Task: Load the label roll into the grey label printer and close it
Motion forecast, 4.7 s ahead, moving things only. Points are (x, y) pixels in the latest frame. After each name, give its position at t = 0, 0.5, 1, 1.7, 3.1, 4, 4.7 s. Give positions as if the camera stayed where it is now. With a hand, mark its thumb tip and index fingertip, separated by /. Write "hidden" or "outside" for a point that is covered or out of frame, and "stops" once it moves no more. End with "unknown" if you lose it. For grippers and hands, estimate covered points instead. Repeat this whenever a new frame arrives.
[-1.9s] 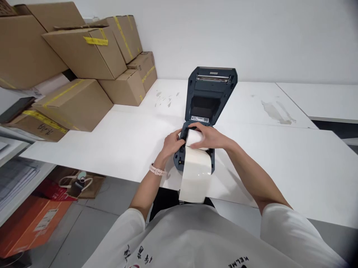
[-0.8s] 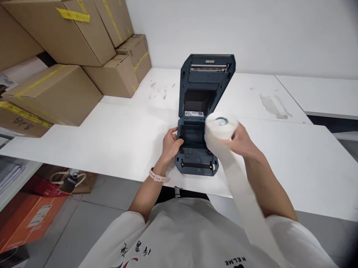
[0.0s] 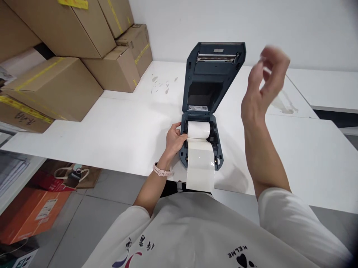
grey label printer: (202, 110) (208, 130) (203, 139) (203, 138) (203, 108) stops
white label roll: (199, 130) (199, 130) hidden hidden (197, 132) (240, 131) (199, 128)
left hand: (186, 137)/(183, 124) (169, 127)/(168, 121) (199, 148)/(191, 133) (201, 179)/(188, 190) (184, 137)/(183, 123) stops
right hand: (252, 66)/(255, 54) (245, 118)/(225, 118) (213, 151)/(223, 132) (209, 147)/(222, 122) (195, 128)/(195, 114) (232, 138)/(238, 121) (196, 140)/(193, 120)

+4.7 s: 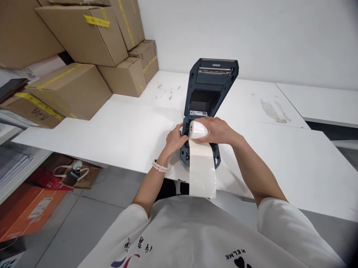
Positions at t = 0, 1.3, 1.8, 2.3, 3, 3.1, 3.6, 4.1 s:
grey label printer: (204, 113) (202, 139) (203, 139) (202, 140) (203, 139) (204, 138) (204, 117) (203, 114)
left hand: (185, 138)/(184, 125) (190, 142)/(183, 130) (187, 152)/(181, 143) (198, 176)/(189, 186) (180, 155)/(180, 142) (178, 149)/(182, 137) (186, 138)/(184, 128) (185, 138)/(184, 128)
right hand: (196, 140)/(193, 123) (211, 151)/(222, 134) (210, 152)/(221, 136) (207, 147)/(224, 126) (228, 155)/(228, 137) (238, 148)/(230, 130) (231, 85)/(251, 57) (189, 141)/(188, 126)

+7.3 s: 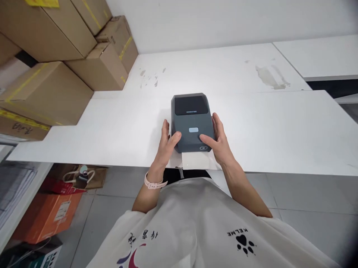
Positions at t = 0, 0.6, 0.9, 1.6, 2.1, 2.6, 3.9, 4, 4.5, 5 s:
grey label printer: (192, 123) (192, 125) (191, 125) (191, 123) (189, 99) (190, 97) (189, 91) (189, 92) (190, 96) (188, 95)
white label roll: (189, 118) (189, 118) (189, 118) (189, 118) (189, 118) (186, 118) (202, 107) (188, 111) (185, 118) (188, 120)
left hand: (178, 131)/(169, 119) (184, 155)/(180, 159) (195, 163)/(185, 172) (173, 145)/(170, 128) (176, 123)/(171, 112) (174, 126)/(174, 116) (175, 125)/(174, 116) (175, 125)/(174, 116) (175, 125)/(174, 116) (188, 132)/(184, 119)
right hand: (201, 136)/(214, 112) (200, 136)/(212, 115) (197, 130)/(210, 105) (218, 134)/(218, 116) (201, 65)/(221, 30) (184, 127)/(179, 109) (194, 122)/(189, 98) (192, 124)/(184, 102) (186, 123)/(181, 112) (212, 73)/(214, 57)

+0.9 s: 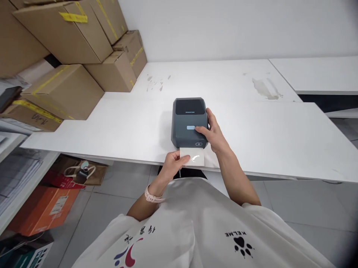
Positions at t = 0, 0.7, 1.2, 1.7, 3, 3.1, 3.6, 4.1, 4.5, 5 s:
grey label printer: (190, 122) (189, 119) (189, 100) (191, 98) (190, 94) (190, 94) (190, 98) (188, 96) (190, 108) (191, 120)
white label roll: (189, 118) (189, 118) (189, 118) (186, 117) (200, 107) (188, 110) (185, 117) (188, 117) stops
left hand: (191, 154)/(182, 163) (173, 136)/(172, 123) (177, 121)/(173, 112) (175, 123)/(175, 116) (176, 123)/(176, 115) (176, 123)/(175, 115) (176, 123)/(176, 115) (187, 128)/(185, 117) (201, 171)/(203, 155) (179, 128)/(172, 119)
right hand: (195, 126)/(207, 107) (212, 130)/(214, 116) (200, 72)/(218, 46) (184, 125)/(181, 109) (192, 119)/(189, 99) (190, 121)/(185, 103) (186, 121)/(182, 112) (209, 79)/(212, 66) unknown

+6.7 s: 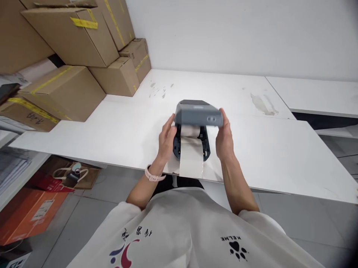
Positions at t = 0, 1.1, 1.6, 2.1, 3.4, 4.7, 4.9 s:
grey label printer: (195, 124) (194, 110) (193, 112) (192, 110) (193, 111) (192, 134) (192, 133)
white label roll: (191, 131) (197, 127) (224, 131) hidden (189, 128) stops
left hand: (174, 127)/(174, 116) (176, 134)/(177, 124) (177, 134)/(177, 125) (176, 134)/(177, 124) (176, 134)/(176, 124) (180, 159)/(175, 160) (194, 172)/(184, 180)
right hand: (224, 123)/(218, 108) (195, 137)/(190, 117) (218, 137)/(223, 122) unknown

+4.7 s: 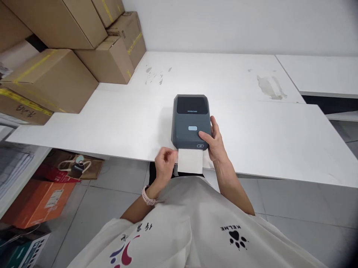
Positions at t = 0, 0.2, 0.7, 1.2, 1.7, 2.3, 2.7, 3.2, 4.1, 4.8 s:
grey label printer: (191, 121) (192, 121) (191, 120) (193, 107) (194, 92) (193, 97) (193, 95) (193, 92) (193, 95) (192, 116)
white label roll: (189, 115) (189, 115) (189, 115) (189, 115) (189, 116) (225, 106) (230, 118) (197, 107) (187, 116) hidden
left hand: (179, 148)/(174, 149) (194, 161)/(184, 169) (170, 136)/(169, 128) (169, 116)/(171, 105) (175, 121)/(175, 112) (174, 122)/(175, 111) (174, 121)/(175, 111) (175, 121)/(175, 112) (174, 121)/(175, 111) (162, 115)/(163, 110)
right hand: (199, 131)/(213, 114) (199, 130)/(213, 113) (197, 125)/(210, 104) (224, 108)/(223, 86) (189, 104)/(190, 91) (217, 115)/(218, 92) (223, 128)/(228, 112) (195, 118)/(195, 99) (185, 113)/(184, 106) (203, 115)/(203, 108)

